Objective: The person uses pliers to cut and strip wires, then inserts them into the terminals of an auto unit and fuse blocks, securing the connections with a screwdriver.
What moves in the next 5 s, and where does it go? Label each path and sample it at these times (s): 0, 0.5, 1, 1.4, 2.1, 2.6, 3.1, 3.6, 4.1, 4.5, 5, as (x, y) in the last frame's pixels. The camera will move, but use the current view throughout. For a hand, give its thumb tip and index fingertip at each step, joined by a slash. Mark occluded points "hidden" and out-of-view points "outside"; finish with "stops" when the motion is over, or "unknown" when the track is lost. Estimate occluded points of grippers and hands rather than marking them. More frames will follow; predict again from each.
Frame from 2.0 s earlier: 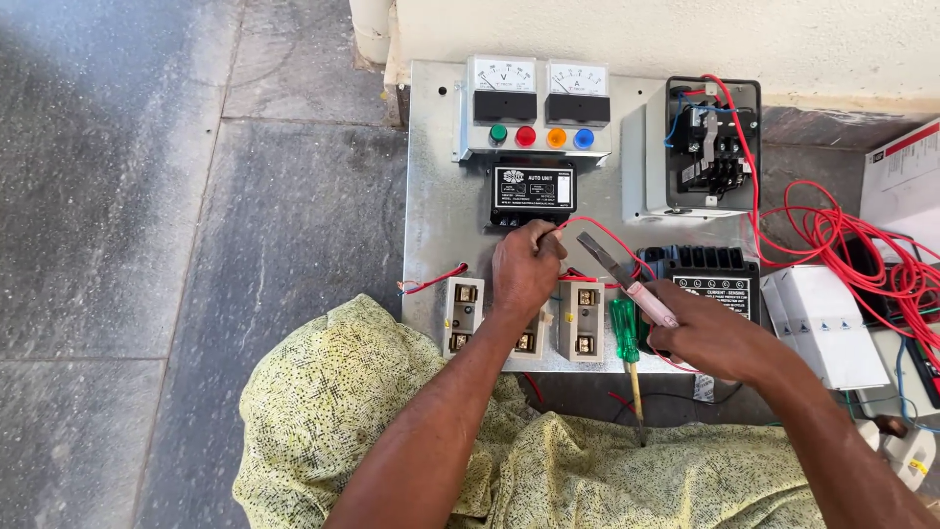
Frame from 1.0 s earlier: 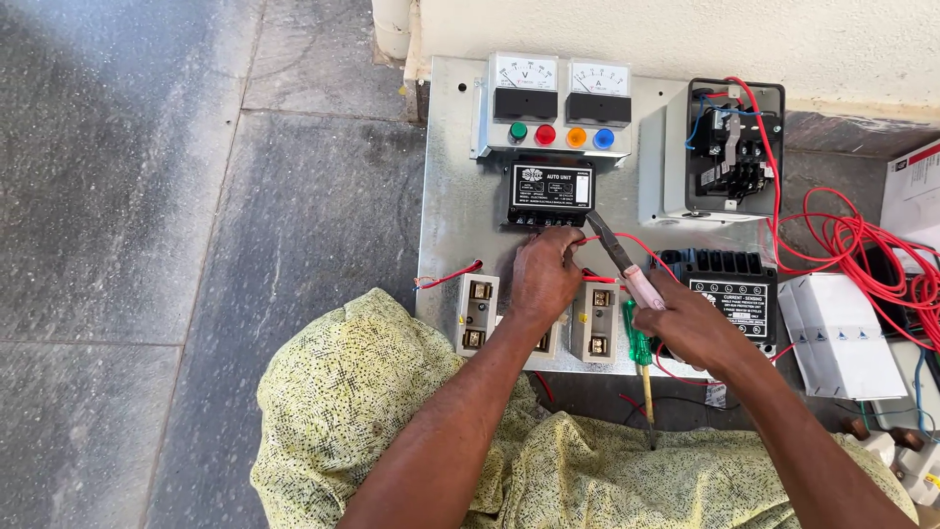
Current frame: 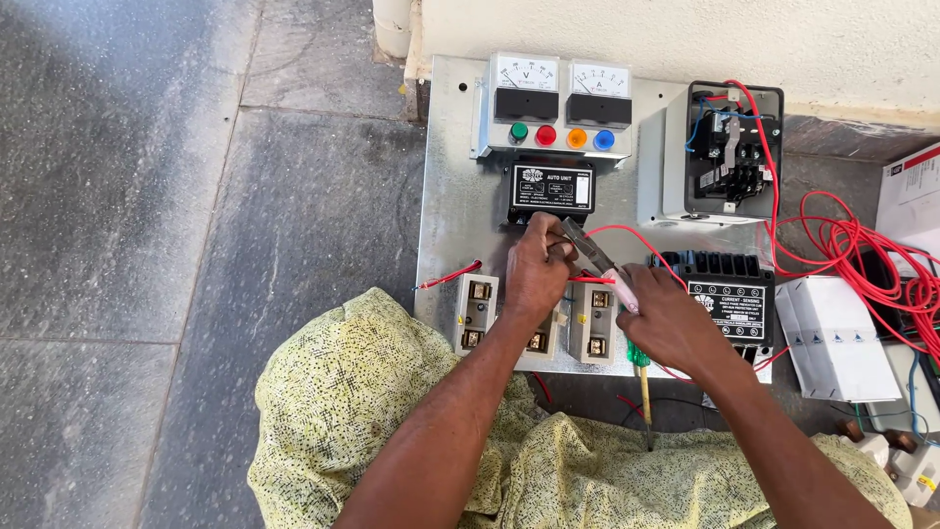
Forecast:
right hand: (625, 315)/(629, 272) (618, 315)/(625, 276) (614, 312)/(618, 273) (614, 312)/(619, 263) (624, 301)/(626, 264) (600, 290)/(625, 276) (597, 288)/(622, 275) (594, 289)/(625, 281) (597, 290)/(622, 277) (599, 291)/(623, 264) (600, 293)/(615, 256)

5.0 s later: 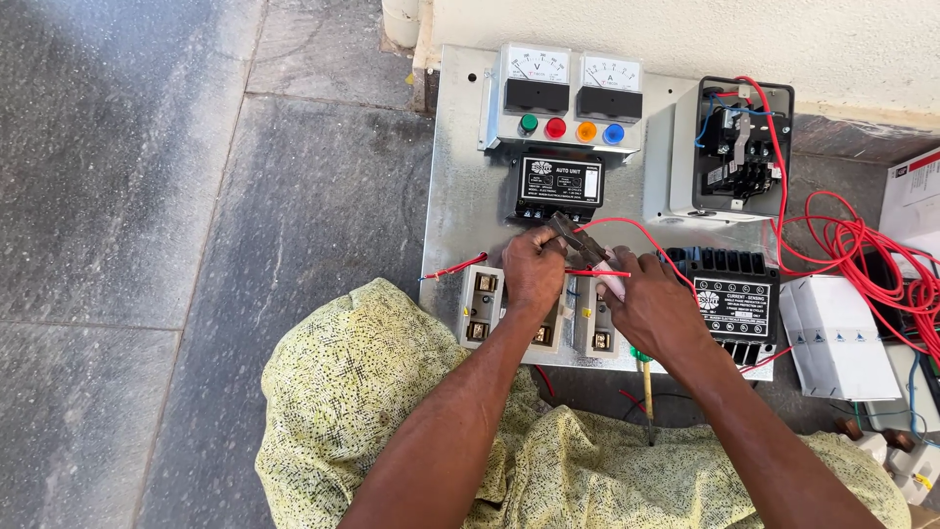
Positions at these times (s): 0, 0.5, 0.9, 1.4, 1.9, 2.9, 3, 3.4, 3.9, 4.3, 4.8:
pink-handled pliers: (602, 264) (597, 264) (600, 264) (605, 265) (611, 268) (671, 264) (669, 268) (637, 274) (625, 268) (611, 259) (604, 259)
thin red wire: (605, 220) (600, 221) (600, 223) (602, 224) (601, 225) (568, 244) (568, 244) (572, 243) (565, 239) (547, 237) (551, 235)
right hand: (604, 288)/(620, 252) (607, 295)/(628, 245) (609, 298)/(628, 255) (609, 295)/(630, 269) (601, 287)/(634, 278) (654, 273)/(637, 288) (654, 283)/(642, 284) (635, 304)/(654, 270) (631, 305)/(653, 252) (621, 294)/(639, 237) (614, 292)/(629, 254)

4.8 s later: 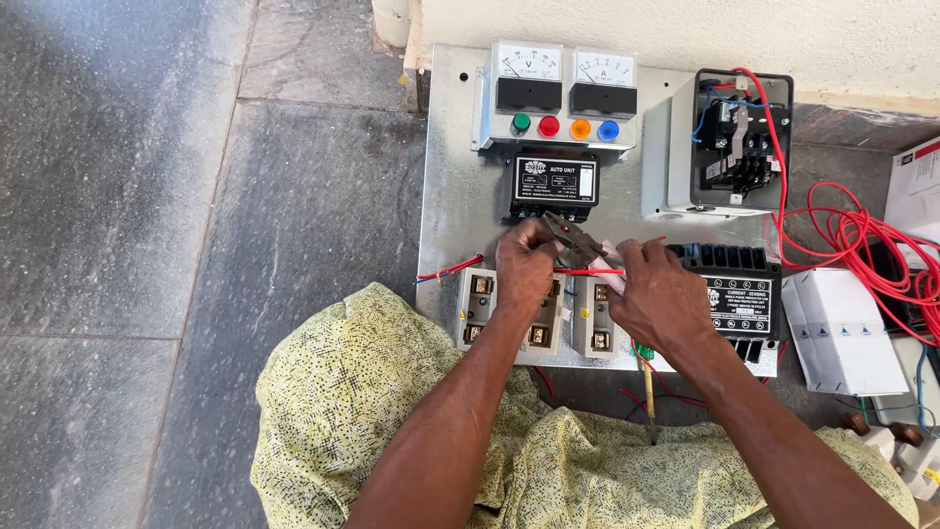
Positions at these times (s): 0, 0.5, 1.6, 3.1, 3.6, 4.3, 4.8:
pink-handled pliers: (604, 259) (611, 248) (611, 254) (610, 254) (610, 253) (601, 291) (600, 291)
thin red wire: (549, 235) (548, 235) (550, 235) (550, 233) (555, 229) (568, 229) (567, 236)
left hand: (561, 244)/(561, 241) (565, 241)/(570, 230) (566, 244)/(566, 241) (563, 238)/(565, 236) (566, 228)/(566, 237) (571, 229)/(575, 226) (568, 237)/(574, 231)
right hand: (614, 291)/(629, 253) (624, 286)/(629, 228) (629, 289)/(636, 236) (634, 284)/(628, 244) (624, 289)/(610, 226) (570, 251)/(588, 224) (561, 215)/(569, 231)

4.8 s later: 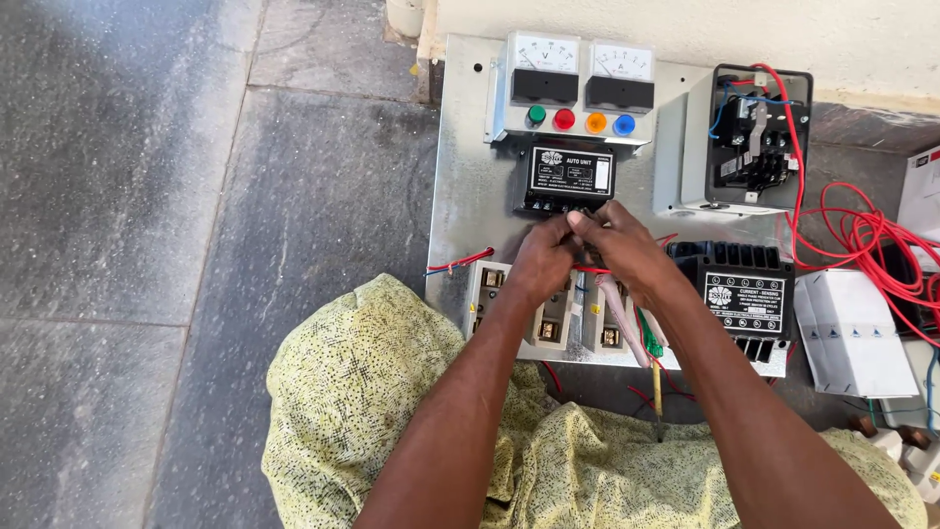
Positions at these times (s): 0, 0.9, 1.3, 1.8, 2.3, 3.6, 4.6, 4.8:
pink-handled pliers: (609, 291) (610, 280) (625, 274) (649, 269) (648, 262) (641, 285) stops
thin red wire: (576, 235) (580, 238) (587, 241) (595, 246) (589, 238) stops
left hand: (577, 236)/(583, 230) (582, 240)/(590, 244) (588, 241)/(598, 247) (587, 247)/(590, 252) (585, 241)/(588, 246) stops
right hand: (572, 213)/(579, 229) (579, 212)/(582, 237) (582, 209)/(584, 233) (625, 199)/(617, 230) (625, 211)/(639, 215) (605, 246)/(600, 235) (595, 233)/(602, 233) (593, 230)/(601, 256)

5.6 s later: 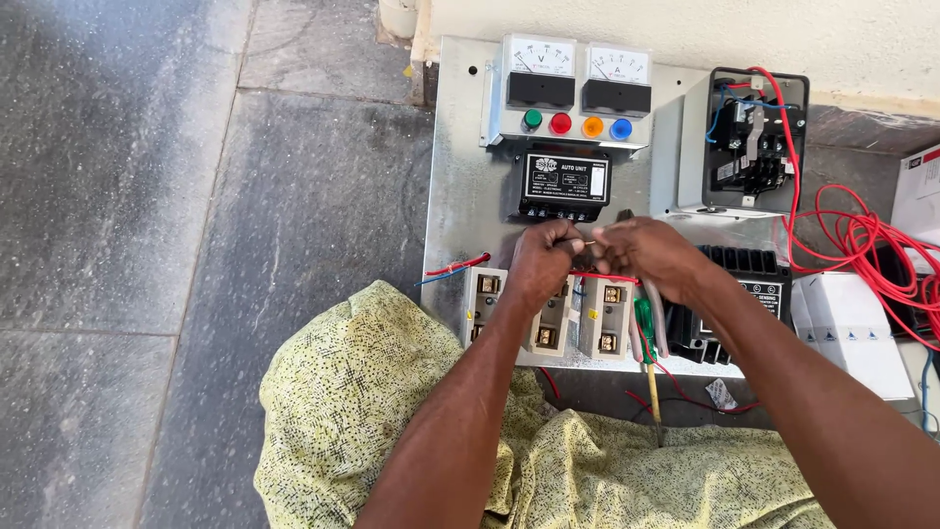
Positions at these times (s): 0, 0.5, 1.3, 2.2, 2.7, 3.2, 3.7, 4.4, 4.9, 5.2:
pink-handled pliers: (643, 291) (643, 291) (644, 277) (695, 258) (685, 258) (670, 296) (687, 258) (679, 292) (682, 261) (676, 266)
right hand: (593, 229)/(588, 255) (590, 248)/(590, 245) (625, 252)/(653, 249) (716, 302)/(710, 257) (729, 283)/(708, 226) (684, 315)/(677, 326) (730, 282)/(710, 224) (685, 301)/(686, 325) (720, 295)/(706, 233) (718, 290)/(712, 243)

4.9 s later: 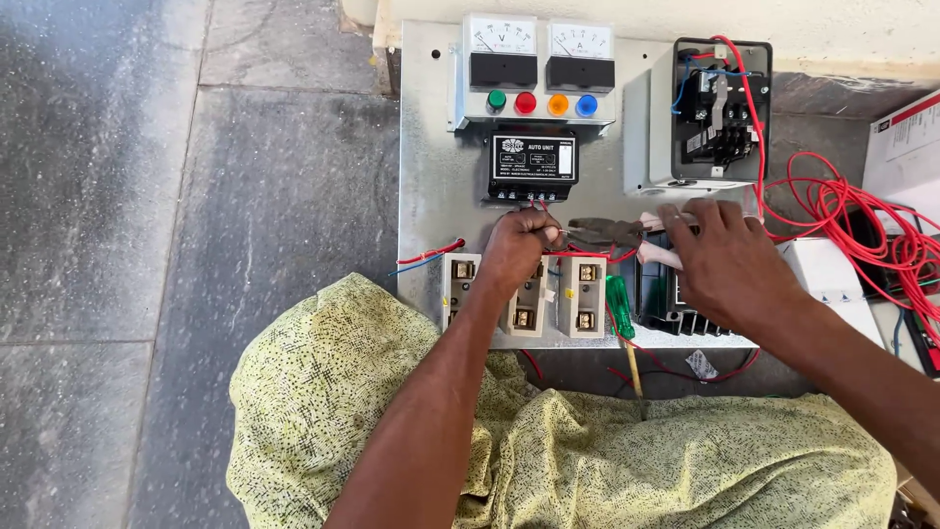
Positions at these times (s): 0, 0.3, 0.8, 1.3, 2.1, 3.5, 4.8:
pink-handled pliers: (648, 237) (642, 243) (663, 241) (605, 190) (596, 201) stops
green-handled screwdriver: (626, 335) (626, 335) (626, 335) (626, 335) (626, 335) (626, 335) (667, 154)
thin red wire: (558, 231) (558, 234) (564, 228) (562, 230) (556, 229) (557, 220) (542, 209)
left hand: (555, 230)/(562, 239) (555, 232)/(560, 240) (559, 229)/(564, 234) (559, 231)/(563, 231) (556, 228)/(562, 233) (555, 227)/(552, 221) (542, 219)/(540, 235)
right hand: (687, 268)/(671, 208) (685, 264)/(677, 217) (666, 252)/(658, 274) (598, 229)/(622, 172) (568, 226)/(572, 243) (627, 279)/(629, 268) (708, 110)/(744, 100)

